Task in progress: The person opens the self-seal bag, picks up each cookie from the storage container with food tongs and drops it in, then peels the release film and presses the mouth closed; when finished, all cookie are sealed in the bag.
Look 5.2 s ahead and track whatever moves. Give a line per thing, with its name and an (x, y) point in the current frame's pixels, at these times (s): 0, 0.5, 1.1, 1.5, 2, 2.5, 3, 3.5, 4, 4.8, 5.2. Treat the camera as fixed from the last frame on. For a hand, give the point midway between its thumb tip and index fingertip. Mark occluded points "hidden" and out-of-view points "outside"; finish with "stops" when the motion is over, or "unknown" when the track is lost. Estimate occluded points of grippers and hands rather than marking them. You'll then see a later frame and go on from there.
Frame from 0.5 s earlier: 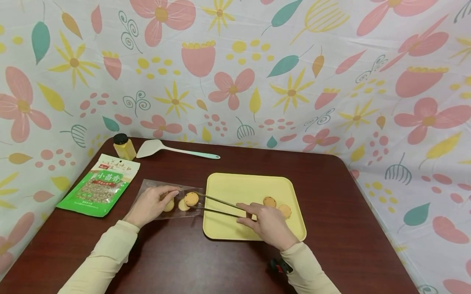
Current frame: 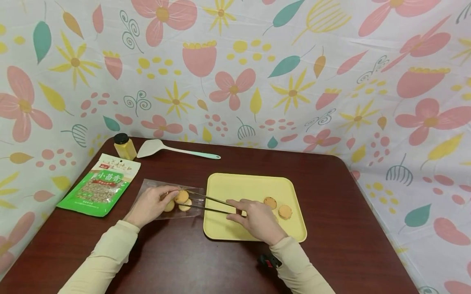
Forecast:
metal food tongs: (213, 205) (208, 203) (207, 204) (208, 204) (214, 205) (238, 210) (288, 216) (299, 222) (298, 223) (294, 217) (275, 212)
round golden cookie: (269, 203) (269, 203) (269, 203) (269, 203) (269, 203) (269, 203) (269, 203) (269, 203) (270, 204) (265, 197) (245, 194)
right hand: (234, 210) (228, 209) (227, 209) (228, 209) (233, 210) (259, 216) (306, 222) (319, 230) (317, 230) (313, 224) (295, 220)

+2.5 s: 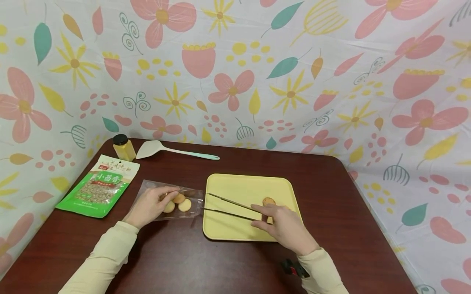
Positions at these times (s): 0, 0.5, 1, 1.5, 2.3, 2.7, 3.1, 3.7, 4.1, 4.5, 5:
metal food tongs: (237, 210) (286, 216) (298, 222) (297, 223) (293, 216) (274, 212) (249, 208) (226, 210) (217, 209) (209, 207) (204, 207)
round golden cookie: (269, 202) (269, 202) (269, 202) (269, 204) (264, 197) (244, 194) (219, 196) (196, 203) (186, 202) (178, 202) (174, 203)
right hand: (258, 216) (305, 222) (318, 229) (315, 229) (311, 224) (294, 220) (271, 217) (247, 217) (237, 215) (230, 213) (226, 211)

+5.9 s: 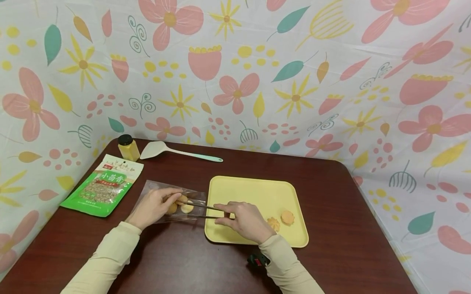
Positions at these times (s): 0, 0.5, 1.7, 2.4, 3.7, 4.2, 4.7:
metal food tongs: (202, 211) (203, 213) (237, 211) (284, 216) (309, 240) stops
right hand: (222, 214) (223, 215) (256, 218) (304, 224) (328, 247) (327, 249) (327, 245)

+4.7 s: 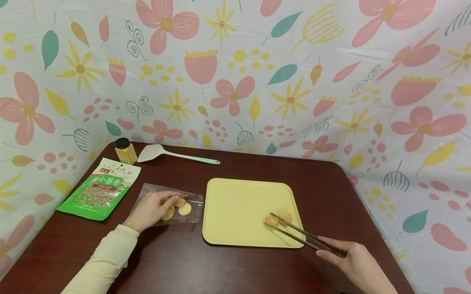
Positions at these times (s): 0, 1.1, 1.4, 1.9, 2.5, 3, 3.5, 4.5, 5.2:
metal food tongs: (305, 237) (265, 219) (250, 215) (233, 213) (224, 212) (215, 211) (207, 210) (211, 214) (237, 212)
flower-shaped cookie: (272, 221) (233, 209) (219, 206) (204, 207) (194, 208) (185, 206) (177, 207) (176, 215) (176, 215)
right hand: (324, 244) (284, 226) (270, 223) (254, 218) (243, 217) (234, 215) (227, 214) (231, 218) (257, 219)

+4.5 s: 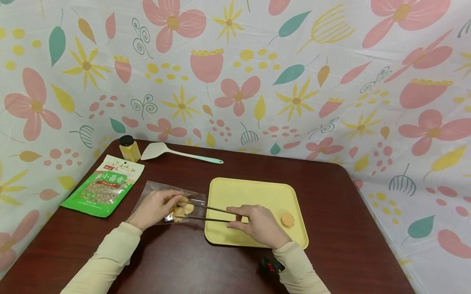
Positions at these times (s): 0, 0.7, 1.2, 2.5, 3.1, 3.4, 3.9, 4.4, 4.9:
metal food tongs: (214, 214) (240, 212) (261, 211) (319, 240) (318, 239) (318, 238) (317, 237) (307, 228) (277, 218)
round scalloped cookie: (288, 220) (288, 220) (288, 220) (288, 220) (289, 218) (289, 217) (287, 216) (277, 208) (246, 203)
right hand: (234, 219) (260, 220) (283, 220) (340, 248) (338, 248) (338, 247) (338, 245) (326, 237) (296, 226)

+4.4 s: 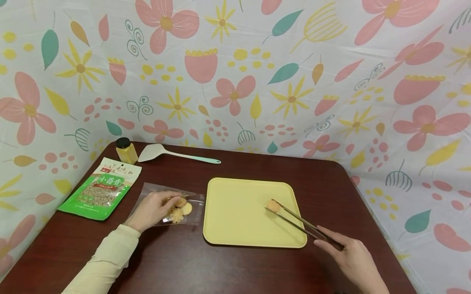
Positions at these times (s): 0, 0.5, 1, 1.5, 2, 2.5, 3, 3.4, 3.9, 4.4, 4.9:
metal food tongs: (304, 226) (274, 217) (246, 215) (235, 214) (231, 213) (228, 213) (224, 212) (219, 211) (211, 210) (204, 210) (199, 210)
round scalloped cookie: (274, 207) (243, 203) (215, 206) (204, 207) (201, 206) (197, 207) (194, 206) (188, 206) (179, 206) (174, 208) (171, 210)
right hand: (324, 235) (294, 224) (267, 220) (254, 219) (251, 218) (247, 217) (244, 216) (239, 215) (231, 214) (223, 212) (219, 213)

